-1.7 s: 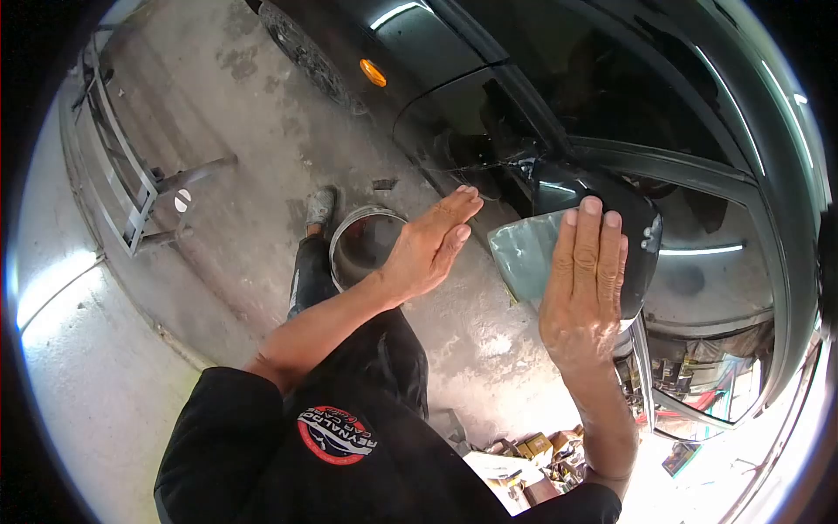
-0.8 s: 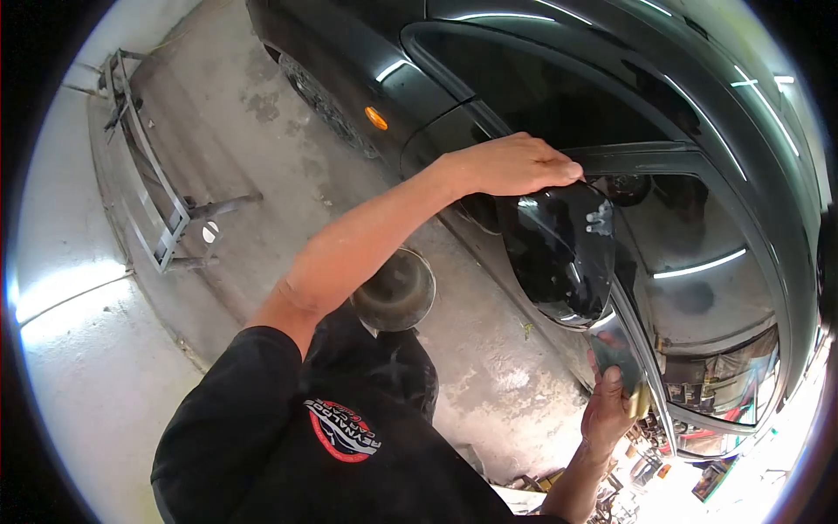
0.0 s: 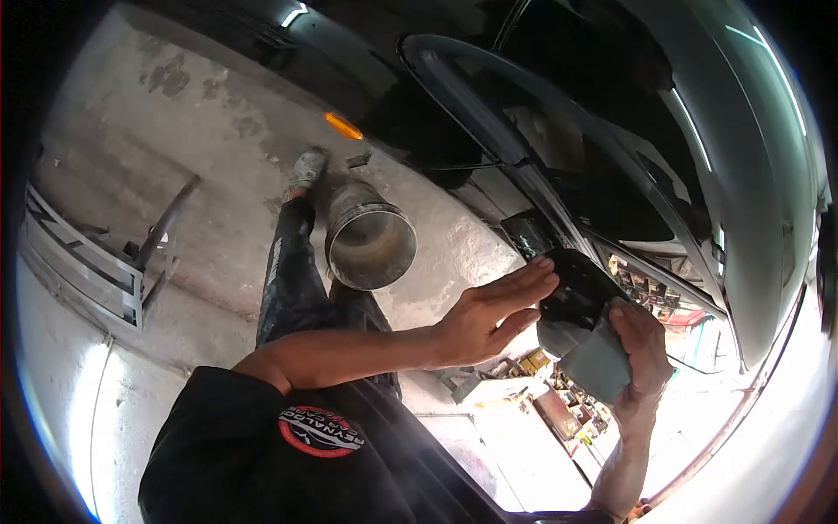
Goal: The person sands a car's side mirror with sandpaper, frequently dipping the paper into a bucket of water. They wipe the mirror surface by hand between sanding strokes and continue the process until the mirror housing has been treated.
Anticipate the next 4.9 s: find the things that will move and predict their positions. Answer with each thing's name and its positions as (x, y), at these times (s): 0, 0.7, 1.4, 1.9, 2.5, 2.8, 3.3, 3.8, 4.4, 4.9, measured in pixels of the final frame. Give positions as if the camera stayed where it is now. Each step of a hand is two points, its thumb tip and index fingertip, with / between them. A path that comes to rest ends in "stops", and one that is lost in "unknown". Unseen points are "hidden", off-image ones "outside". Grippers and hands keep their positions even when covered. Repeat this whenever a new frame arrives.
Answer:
folded gray and yellow sandpaper: (598, 363) (524, 322) (524, 304) (535, 331) (510, 283) (509, 278) (506, 298) (499, 296) (549, 386) (525, 321)
left hand: (534, 314)/(555, 276) (504, 278)/(524, 270) (494, 252)/(510, 246) (514, 298)/(542, 246) (441, 265)/(470, 250) (436, 257)/(462, 244) (432, 253)/(457, 241) (462, 249)/(489, 231) (516, 313)/(543, 244) (496, 307)/(526, 264)
right hand: (597, 353)/(615, 311) (564, 325)/(558, 307) (559, 303)/(555, 268) (573, 319)/(555, 276) (551, 279)/(533, 246) (550, 276)/(535, 245) (544, 283)/(526, 243) (539, 284)/(517, 243) (550, 363)/(563, 329) (545, 323)/(552, 282)

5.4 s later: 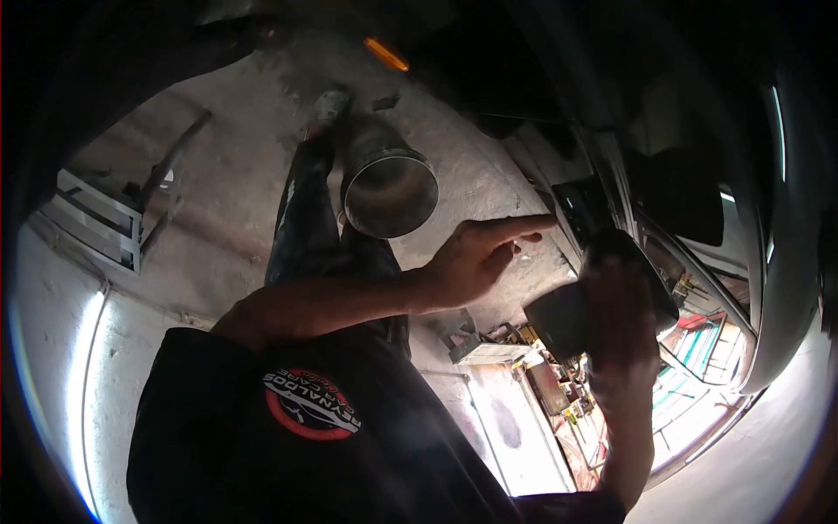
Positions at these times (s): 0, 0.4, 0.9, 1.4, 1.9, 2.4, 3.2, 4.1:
folded gray and yellow sandpaper: (564, 318) (520, 408) (478, 395) (475, 403) (469, 414) (537, 422) (555, 340) (559, 331)
left hand: (511, 240)/(551, 218) (578, 311)/(620, 273) (602, 343)/(624, 302) (573, 356)/(589, 327) (564, 376)/(594, 368) (517, 378)/(548, 382) (317, 295)/(315, 283) (324, 278)/(324, 264)
right hand: (596, 317)/(599, 281) (542, 408)/(548, 384) (481, 402)/(486, 392) (472, 408)/(482, 401) (466, 418)/(477, 412) (522, 425)/(547, 411) (571, 349)/(572, 354) (568, 341)/(578, 344)

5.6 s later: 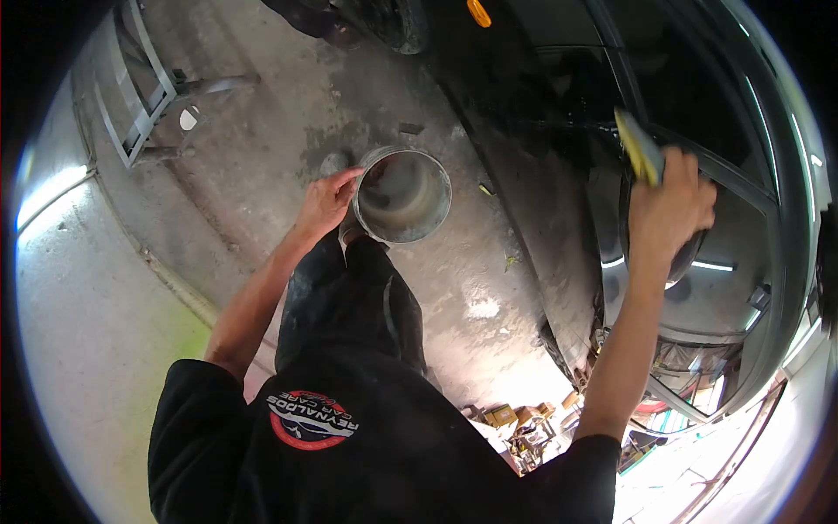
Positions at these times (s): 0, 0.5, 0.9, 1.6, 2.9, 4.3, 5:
folded gray and yellow sandpaper: (640, 149) (634, 143) (631, 142) (632, 120) (620, 211) (675, 347) (658, 186)
left hand: (352, 185)/(359, 170) (371, 177)/(379, 164) (390, 176)/(399, 162) (415, 172)/(428, 157) (466, 179)/(480, 163) (606, 319)/(619, 277) (483, 201)/(490, 189)
right hand: (645, 187)/(663, 155) (648, 183)/(666, 148) (647, 182)/(659, 163) (648, 161)/(661, 129) (634, 221)/(650, 196) (655, 337)/(669, 320) (654, 211)/(673, 201)

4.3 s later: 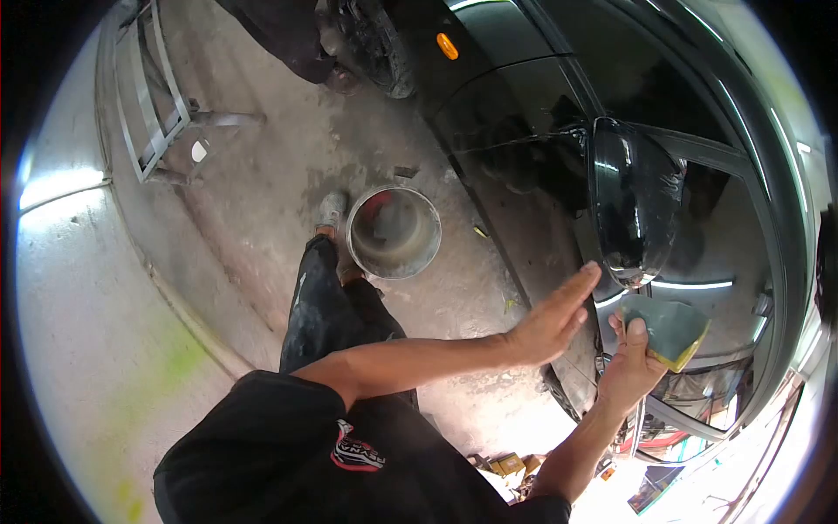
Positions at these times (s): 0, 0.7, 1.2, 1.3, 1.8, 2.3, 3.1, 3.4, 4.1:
folded gray and yellow sandpaper: (666, 330) (616, 168) (635, 230) (634, 231) (623, 148) (685, 291) (581, 220) (580, 249) (559, 162)
left hand: (587, 314)/(595, 269) (453, 209)/(461, 201) (459, 198)/(467, 191) (459, 199)/(468, 192) (485, 190)/(492, 178) (616, 234)/(608, 166) (462, 242)/(473, 211) (442, 226)/(454, 197) (460, 220)/(472, 194)
right hand: (641, 322)/(655, 304) (618, 194)/(633, 178) (612, 220)/(638, 223) (611, 221)/(637, 222) (610, 160)/(636, 146) (688, 288)/(696, 279) (596, 231)/(600, 196) (599, 254)/(600, 219) (584, 180)/(581, 139)

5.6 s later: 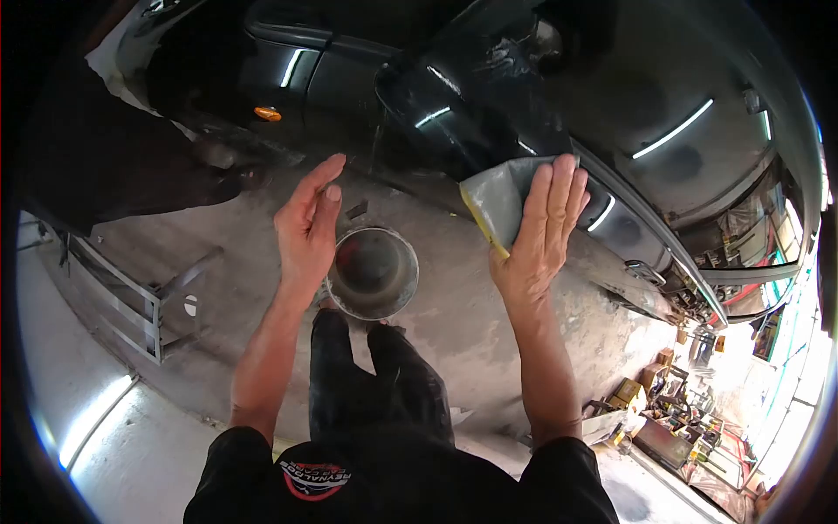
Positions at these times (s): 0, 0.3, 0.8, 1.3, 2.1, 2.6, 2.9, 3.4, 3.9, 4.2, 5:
folded gray and yellow sandpaper: (505, 200) (496, 175) (495, 198) (510, 231) (552, 297) (538, 216) (506, 106) (562, 247) (544, 298) (507, 308) (494, 227)
left hand: (334, 187)/(335, 158) (335, 188)/(336, 157) (336, 194)/(337, 166) (434, 120)/(441, 61) (573, 149)/(587, 125) (509, 64)/(512, 35) (454, 46)/(449, 18) (519, 84)/(525, 38) (515, 230)/(567, 201) (492, 121)/(513, 49) (556, 152)/(587, 130)
right hand: (499, 206)/(543, 164) (520, 198)/(535, 153) (514, 206)/(533, 165) (516, 233)/(543, 200) (551, 300)/(546, 281) (547, 235)/(581, 186) (538, 140)/(552, 77) (584, 274)/(592, 219) (552, 304)/(548, 289) (515, 317)/(518, 295) (473, 259)/(549, 237)

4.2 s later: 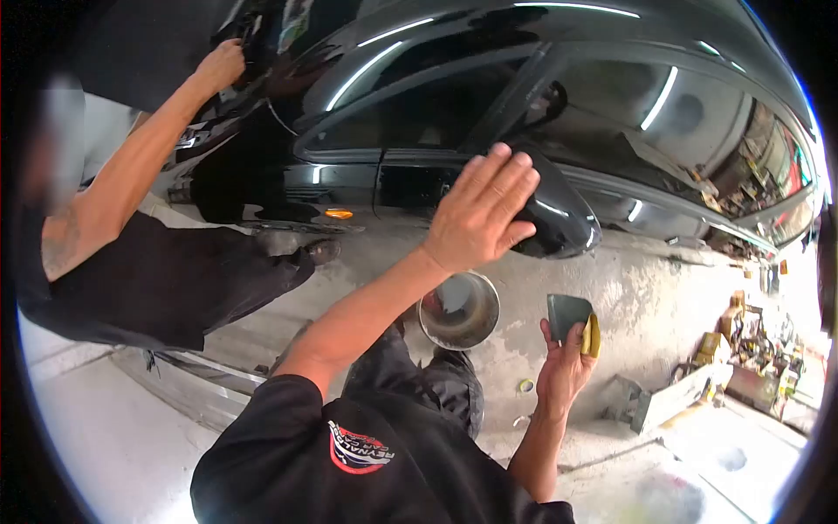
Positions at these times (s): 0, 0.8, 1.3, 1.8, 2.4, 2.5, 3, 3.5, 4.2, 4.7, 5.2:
folded gray and yellow sandpaper: (572, 322) (551, 277) (561, 249) (548, 260) (586, 250) (556, 261) (548, 256) (588, 244) (589, 241) (542, 254) (537, 258)
left hand: (535, 228)/(533, 172) (576, 224)/(592, 200) (570, 213)/(582, 195) (571, 219)/(587, 199) (572, 227)/(586, 203) (575, 226)/(590, 203) stops
right hand: (578, 327)/(577, 311) (544, 297)/(586, 272) (541, 265)/(590, 259) (531, 271)/(581, 266) (563, 265)/(606, 262) (539, 274)/(588, 271) (537, 272)/(584, 267) (569, 264)/(614, 250) (567, 262)/(613, 249) (532, 270)/(584, 257) (533, 283)/(579, 267)

